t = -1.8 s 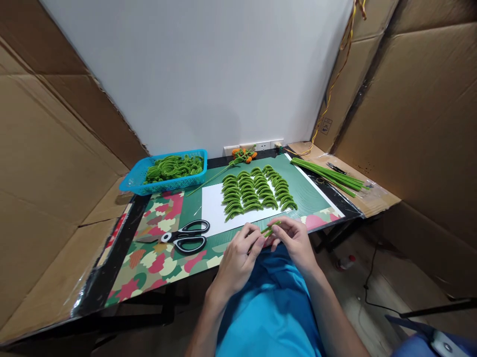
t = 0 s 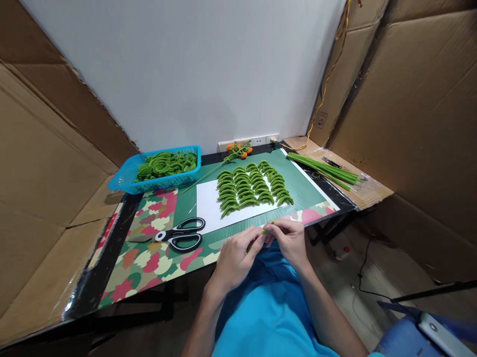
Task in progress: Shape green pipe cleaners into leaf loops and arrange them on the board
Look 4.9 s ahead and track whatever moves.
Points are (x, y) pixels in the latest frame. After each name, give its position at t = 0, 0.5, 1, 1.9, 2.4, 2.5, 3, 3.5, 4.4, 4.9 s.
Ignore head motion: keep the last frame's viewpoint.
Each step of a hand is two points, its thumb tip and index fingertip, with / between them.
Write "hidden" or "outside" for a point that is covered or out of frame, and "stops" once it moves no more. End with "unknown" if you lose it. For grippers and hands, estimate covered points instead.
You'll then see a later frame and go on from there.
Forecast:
green pipe cleaner: (265, 231) (265, 231) (266, 227) (263, 256) (263, 251) (271, 249) (284, 237) (286, 235) (297, 235) (297, 237)
left hand: (266, 236)/(266, 247) (266, 236)/(268, 246) (264, 234)/(266, 248) (269, 240)/(272, 263) (263, 236)/(274, 263) (268, 239)/(272, 267) (277, 248)/(268, 269) (276, 243)/(266, 266) (284, 250)/(282, 275) (286, 257)/(290, 280)
right hand: (265, 224)/(261, 231) (265, 223)/(262, 231) (269, 225)/(264, 226) (268, 229)/(266, 228) (277, 223)/(275, 231) (282, 219)/(282, 229) (294, 212)/(293, 219) (299, 210)/(296, 213) (312, 206)/(307, 209) (311, 205)/(307, 208)

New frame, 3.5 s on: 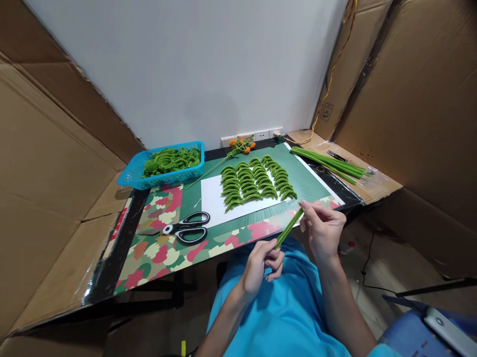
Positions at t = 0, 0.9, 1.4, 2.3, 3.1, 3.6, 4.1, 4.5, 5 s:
green pipe cleaner: (288, 228) (300, 228) (300, 230) (297, 235) (301, 237) (299, 230) (262, 224) (241, 234) (244, 248)
left hand: (279, 236)/(269, 258) (287, 243)/(285, 266) (288, 249)/(292, 271) (285, 251)/(291, 273) (294, 263)/(299, 284) (292, 252)/(303, 266) (236, 231)/(241, 239) (215, 228)/(218, 232) (238, 229)/(235, 231)
right hand: (302, 203)/(299, 206) (315, 199)/(310, 203) (315, 198)/(310, 202) (307, 201)/(304, 206) (304, 203)/(303, 207) (308, 201)/(308, 207) (285, 216)/(288, 225) (268, 232)/(279, 240) (249, 244)/(246, 251)

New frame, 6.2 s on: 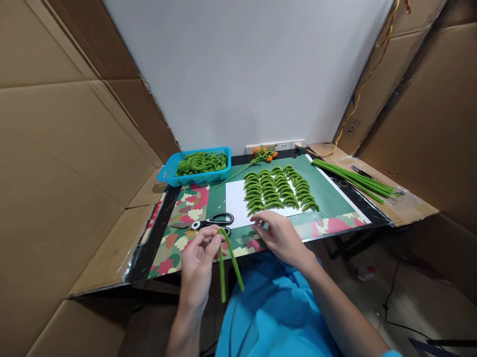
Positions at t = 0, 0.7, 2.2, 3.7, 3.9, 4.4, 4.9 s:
black and white scissors: (204, 225) (210, 206) (259, 237) (261, 245) stops
green pipe cleaner: (227, 242) (161, 239) (228, 196) (248, 222) stops
left hand: (222, 234)/(221, 235) (160, 235)/(153, 235) (236, 196)/(236, 191) (246, 219)/(253, 229) (248, 219)/(253, 231) (246, 220)/(247, 236) (244, 219)/(249, 232)
right hand: (253, 226)/(248, 225) (214, 215)/(220, 193) (278, 245)/(245, 252) (255, 280)/(252, 258) (255, 276)/(251, 257) (264, 273)/(256, 262) (255, 284)/(262, 258)

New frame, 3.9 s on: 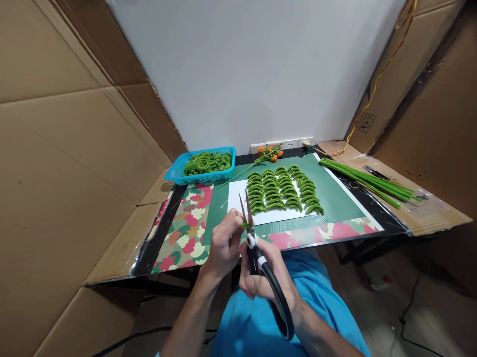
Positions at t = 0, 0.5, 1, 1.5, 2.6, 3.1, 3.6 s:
black and white scissors: (255, 253) (253, 254) (255, 250) (249, 257) (260, 252) (261, 226) (232, 229)
green pipe cleaner: (245, 226) (242, 228) (243, 225) (237, 231) (232, 226) (205, 224) (189, 230)
left hand: (244, 223)/(249, 234) (242, 223)/(241, 240) (239, 222)/(244, 236) (239, 227)/(239, 243) (231, 224)/(238, 235) (208, 226)/(221, 225) (186, 229)/(200, 221)
right hand: (242, 285)/(244, 263) (247, 287)/(247, 269) (245, 292)/(254, 264) (238, 302)/(248, 272) (246, 298)/(253, 269) (270, 241)/(255, 221) (246, 237)/(236, 231)

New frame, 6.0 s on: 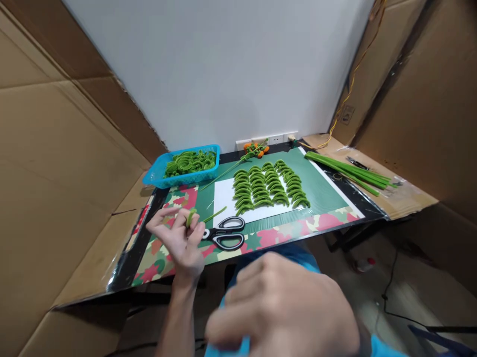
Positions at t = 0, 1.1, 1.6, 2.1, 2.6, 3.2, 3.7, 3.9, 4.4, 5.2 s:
green pipe cleaner: (190, 218) (263, 205) (264, 204) (269, 216) (269, 214) (274, 212) (275, 210) (276, 210) stops
green pipe cleaner: (212, 216) (199, 218) stops
left hand: (206, 218)/(181, 211) (254, 212)/(256, 219) (256, 217)/(258, 225) (269, 216)/(270, 228) (273, 220)/(272, 226) (279, 221)/(272, 214) (280, 223)/(272, 225) (281, 224)/(279, 225) (285, 219)/(280, 223) (282, 215)/(270, 217)
right hand: (214, 320)/(193, 311) (280, 198)/(275, 200) (266, 204)/(263, 212) (271, 204)/(266, 207) (270, 205)/(261, 205) (277, 204)/(266, 205) (279, 206)/(269, 205) (276, 204)/(271, 206) (279, 202)/(276, 205) (284, 212)/(280, 207)

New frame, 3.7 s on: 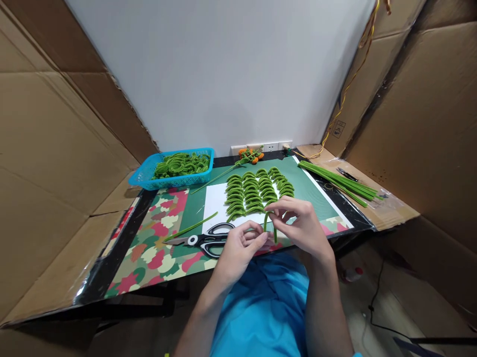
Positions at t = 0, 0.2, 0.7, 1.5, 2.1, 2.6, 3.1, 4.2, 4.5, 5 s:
green pipe cleaner: (268, 220) (269, 220) (269, 220) (270, 223) (274, 225) (274, 223) (274, 223) (280, 225) stops
left hand: (272, 234)/(264, 235) (274, 235)/(271, 236) (277, 229)/(273, 234) (274, 225)/(263, 227) (270, 224)/(271, 225) (269, 225)/(271, 224) (269, 225)/(271, 224) (274, 225)/(272, 229) (274, 223)/(272, 229) (277, 226)/(273, 233)
right hand: (272, 216)/(262, 214) (269, 214)/(264, 216) (272, 212)/(270, 215) (277, 222)/(273, 217) (277, 225)/(275, 217) (278, 223)/(276, 213) (278, 225)/(277, 215) (289, 227)/(286, 219) stops

